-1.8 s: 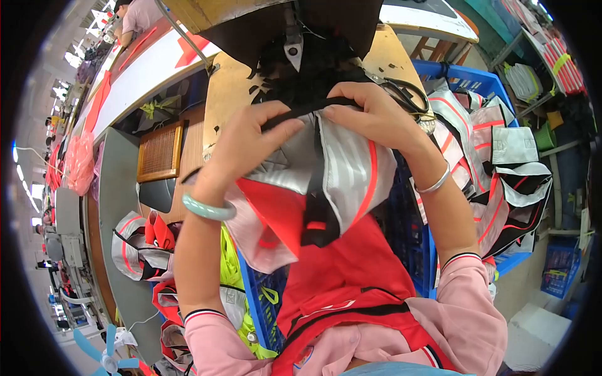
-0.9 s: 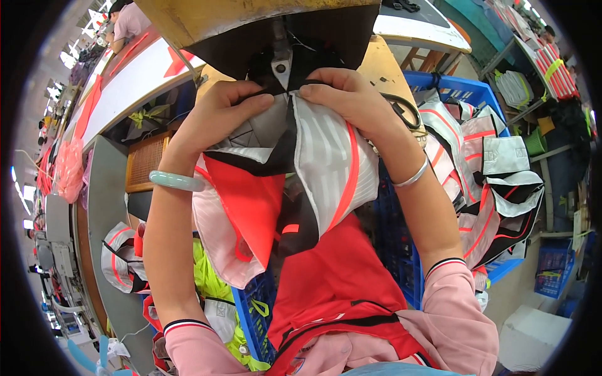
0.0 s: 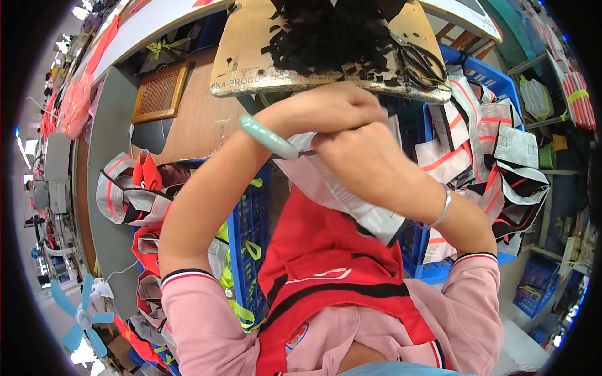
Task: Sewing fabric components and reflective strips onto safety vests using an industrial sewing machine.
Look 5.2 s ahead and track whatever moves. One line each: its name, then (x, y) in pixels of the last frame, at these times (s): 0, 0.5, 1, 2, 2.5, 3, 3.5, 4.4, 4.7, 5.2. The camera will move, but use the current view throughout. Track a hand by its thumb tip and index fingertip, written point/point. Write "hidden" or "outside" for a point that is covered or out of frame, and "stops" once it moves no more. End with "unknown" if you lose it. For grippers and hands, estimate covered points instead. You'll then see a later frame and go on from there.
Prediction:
grey vest panel with neon red stripe: (343, 193) (341, 156) (321, 107) (331, 156) (353, 183) (364, 144) (362, 130) (362, 115) (360, 112) (418, 161)
left hand: (383, 122)/(372, 122) (316, 94)/(309, 91) (298, 25)/(294, 34) (342, 114)/(339, 110) (345, 118)/(346, 113) (317, 51)/(322, 49) (323, 29)/(322, 33) (321, 15)/(321, 16) (318, 14)/(318, 15) (248, 121)/(252, 128)
right hand: (329, 157)/(328, 149) (387, 92)/(387, 85) (351, 22)/(357, 24) (324, 219)/(318, 195) (357, 123)/(362, 102) (369, 54)/(374, 55) (355, 33)/(364, 39) (353, 15)/(359, 28) (354, 16)/(356, 28) (518, 125)/(516, 113)

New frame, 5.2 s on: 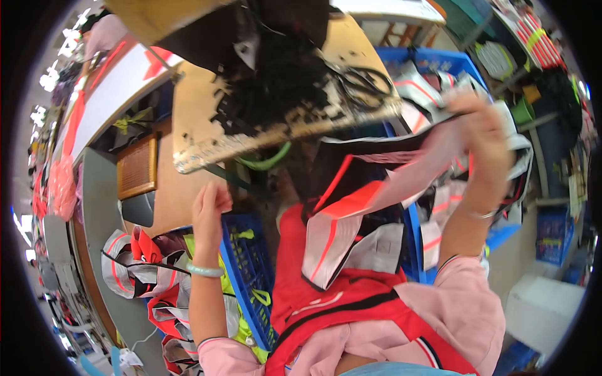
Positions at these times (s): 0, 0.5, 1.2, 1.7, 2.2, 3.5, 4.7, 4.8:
grey vest panel with neon red stripe: (381, 188) (432, 160) (466, 139) stops
grey vest panel with neon red stripe: hidden (190, 306) (190, 306) (196, 314) (187, 335) (260, 242) (248, 180) (248, 180)
left hand: (218, 184)/(224, 190) (242, 276)/(240, 282) (243, 320)/(243, 318) (217, 320)/(208, 321) (176, 338)/(173, 334) (265, 187)/(256, 158) (247, 90)/(245, 84) (245, 87)/(244, 81)

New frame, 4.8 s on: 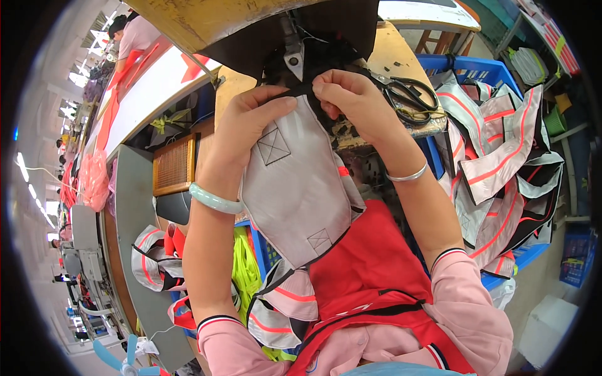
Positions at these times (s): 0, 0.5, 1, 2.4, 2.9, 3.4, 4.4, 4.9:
grey vest panel with neon red stripe: (293, 193) (304, 190) (305, 188) (323, 227) (298, 197) (289, 173) (321, 245) (374, 221)
left hand: (293, 102)/(290, 95) (290, 94)/(287, 86) (286, 99)/(285, 92) (329, 200)/(327, 186) (300, 135)/(300, 131) (284, 101)/(288, 93) (387, 172)/(366, 166) (350, 195)/(351, 177)
right hand: (315, 86)/(317, 94) (312, 76)/(312, 81) (342, 81)/(335, 80) (358, 182)/(358, 178) (338, 121)/(337, 115) (321, 90)/(320, 91) (352, 231)/(342, 211) (384, 177)/(380, 166)

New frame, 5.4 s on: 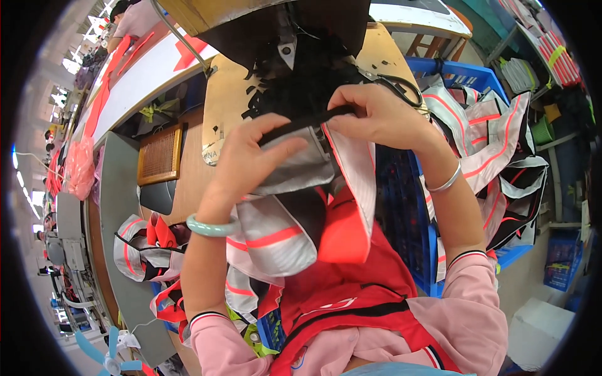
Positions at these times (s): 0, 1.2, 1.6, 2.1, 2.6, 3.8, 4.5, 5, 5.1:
grey vest panel with neon red stripe: (306, 197) (279, 189) (286, 175) (291, 168) (297, 168) (294, 187) (291, 156) (297, 195) (318, 219)
grey vest panel with neon red stripe: hidden hidden hidden hidden hidden (233, 260) (233, 260) (244, 233) (259, 233)
left hand: (301, 144)/(289, 131) (280, 106)/(280, 98) (283, 97)/(278, 92) (278, 80)/(276, 78) (274, 90)/(276, 89) (260, 132)/(255, 127) (248, 91)/(249, 93) (295, 160)/(293, 149) (317, 169)/(319, 154)
right hand: (336, 128)/(337, 120) (320, 91)/(315, 89) (307, 81)/(309, 85) (302, 68)/(302, 72) (333, 69)/(330, 65) (329, 106)/(331, 105) (309, 67)/(312, 67) (325, 223)/(311, 210) (314, 200)/(288, 168)

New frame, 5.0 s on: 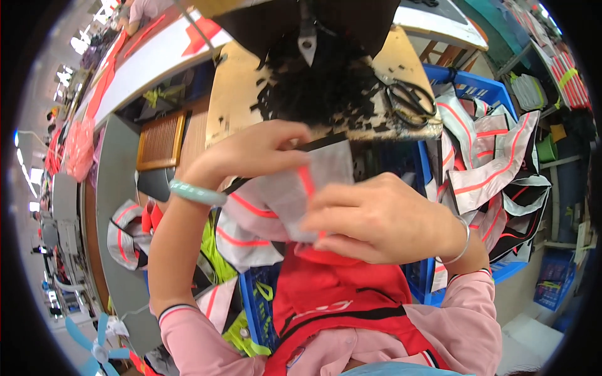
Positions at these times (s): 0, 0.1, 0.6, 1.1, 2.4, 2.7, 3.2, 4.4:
grey vest panel with neon red stripe: (301, 193) (321, 220) (381, 234) (374, 186) hidden (492, 195) stops
grey vest panel with neon red stripe: (245, 230) (261, 232) (287, 244) (268, 180) (277, 191) (325, 222) (322, 234) (299, 155)
left hand: (305, 158)/(303, 146) (328, 170)/(330, 155) (303, 202)/(296, 198) (281, 103)/(278, 103) (294, 144)/(290, 141) (372, 168)/(360, 161) (341, 192)/(343, 184) (279, 82)/(277, 77)
right hand: (333, 229)/(320, 215) (322, 204)/(300, 169) (346, 178)/(363, 170) (351, 95)/(355, 100) unknown

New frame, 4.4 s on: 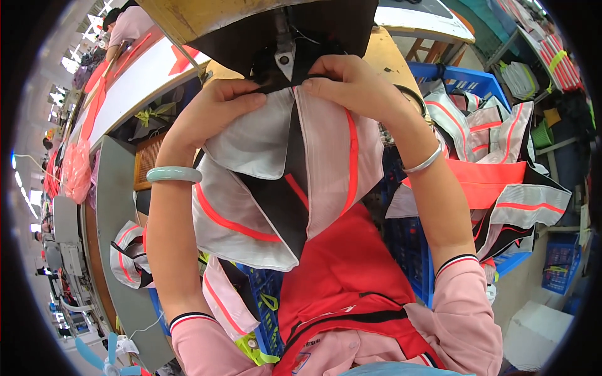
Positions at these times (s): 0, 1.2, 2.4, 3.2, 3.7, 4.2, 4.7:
grey vest panel with neon red stripe: (287, 174) (328, 235) (298, 180) (319, 233) (289, 200) (283, 178) (287, 174)
left hand: (262, 102)/(260, 95) (294, 228)/(289, 221) (239, 84)/(243, 102) (289, 207)/(293, 189) (252, 139)/(249, 132) (252, 110)/(254, 103) (243, 98)/(248, 95)
right hand: (309, 88)/(311, 83) (344, 189)/(346, 179) (315, 72)/(320, 75) (352, 203)/(365, 175) (334, 124)/(359, 105) (323, 92)/(346, 72) (327, 82)/(348, 68)

